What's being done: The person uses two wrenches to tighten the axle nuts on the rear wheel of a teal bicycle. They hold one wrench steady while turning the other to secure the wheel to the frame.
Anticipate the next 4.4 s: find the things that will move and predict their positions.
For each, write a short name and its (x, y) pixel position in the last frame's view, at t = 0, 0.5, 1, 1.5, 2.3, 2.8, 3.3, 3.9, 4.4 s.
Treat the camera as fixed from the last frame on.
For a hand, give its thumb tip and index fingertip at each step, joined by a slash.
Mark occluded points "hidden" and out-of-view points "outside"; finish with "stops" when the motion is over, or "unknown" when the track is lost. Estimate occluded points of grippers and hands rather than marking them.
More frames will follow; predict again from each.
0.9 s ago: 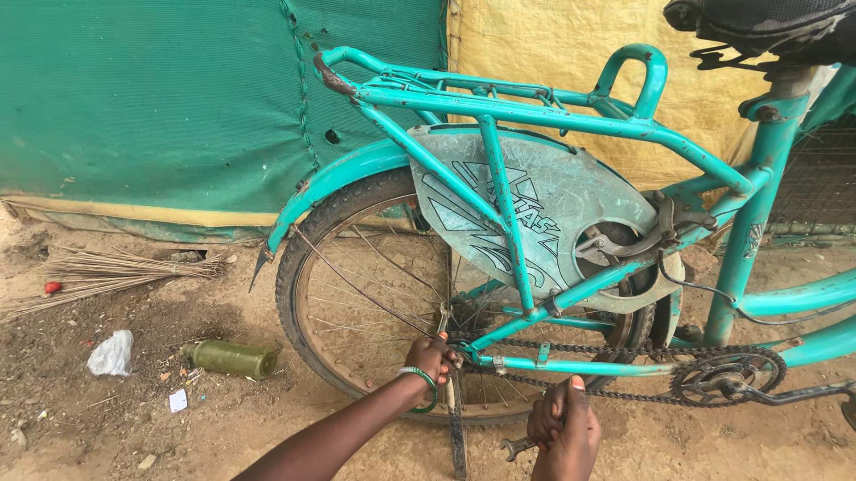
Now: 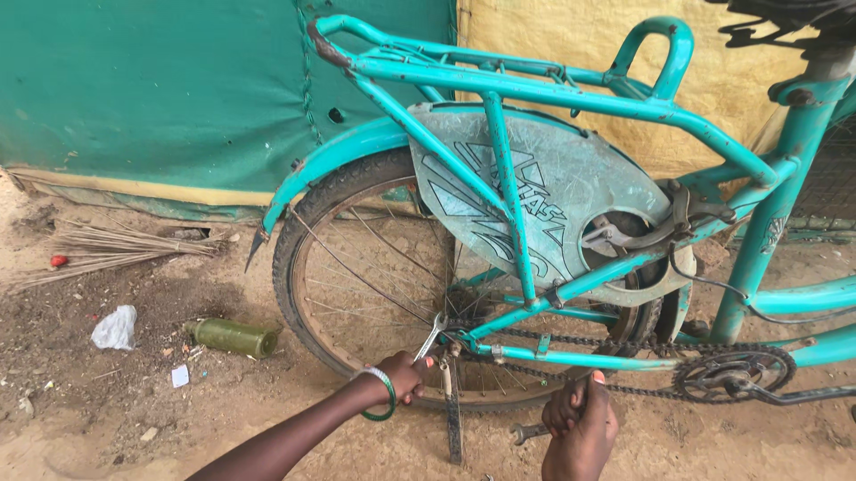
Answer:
slim silver open-end wrench: (427, 345) (406, 395) (410, 398) (395, 402) (410, 394) (416, 388) (410, 389) stops
silver double open-end wrench: (542, 429) (529, 432) (508, 432) (476, 399) (474, 389) (471, 388) (467, 404) (501, 437) (443, 382)
left hand: (433, 357)/(420, 383) (408, 406)/(388, 436) (408, 402)/(383, 430) (397, 409)/(371, 420) (405, 399)/(397, 408) (410, 402)/(414, 405) (392, 404)/(407, 391) (393, 396)/(387, 394) (409, 392)/(393, 395)
right hand: (603, 378)/(579, 404) (589, 378)/(567, 407) (569, 386)/(547, 413) (538, 392)/(520, 413) (539, 379)/(516, 397) (532, 370)/(513, 389) (513, 404)/(501, 416) (551, 416)/(542, 435) (440, 384)/(454, 368)

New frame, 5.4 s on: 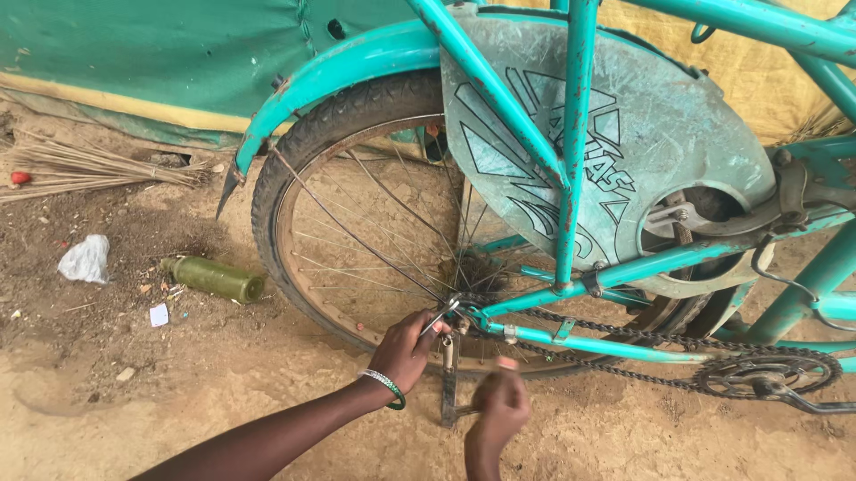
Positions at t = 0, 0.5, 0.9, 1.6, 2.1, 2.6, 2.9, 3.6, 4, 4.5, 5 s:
silver double open-end wrench: (473, 409) (497, 373) (488, 360) (486, 367) (460, 376) (442, 367) (445, 358) (445, 355) (445, 365) (447, 358) (451, 358)
left hand: (438, 320)/(441, 329) (437, 326)/(444, 332) (438, 328)/(447, 332) (436, 327)/(445, 332) (432, 332)/(439, 335) (425, 344)/(440, 335) (427, 341)/(439, 332) (422, 338)/(433, 334) (427, 336)/(437, 333) (423, 336)/(432, 330) (434, 334)/(435, 330)
right hand: (503, 366)/(490, 382) (590, 391)/(540, 406) (578, 378)/(531, 393) (532, 367)/(509, 360) (467, 395)/(458, 395) (457, 360)/(427, 375) (459, 355)/(431, 370) (433, 362)/(433, 347) (444, 375)/(443, 376) (443, 365)/(448, 363) (445, 359)/(445, 366)

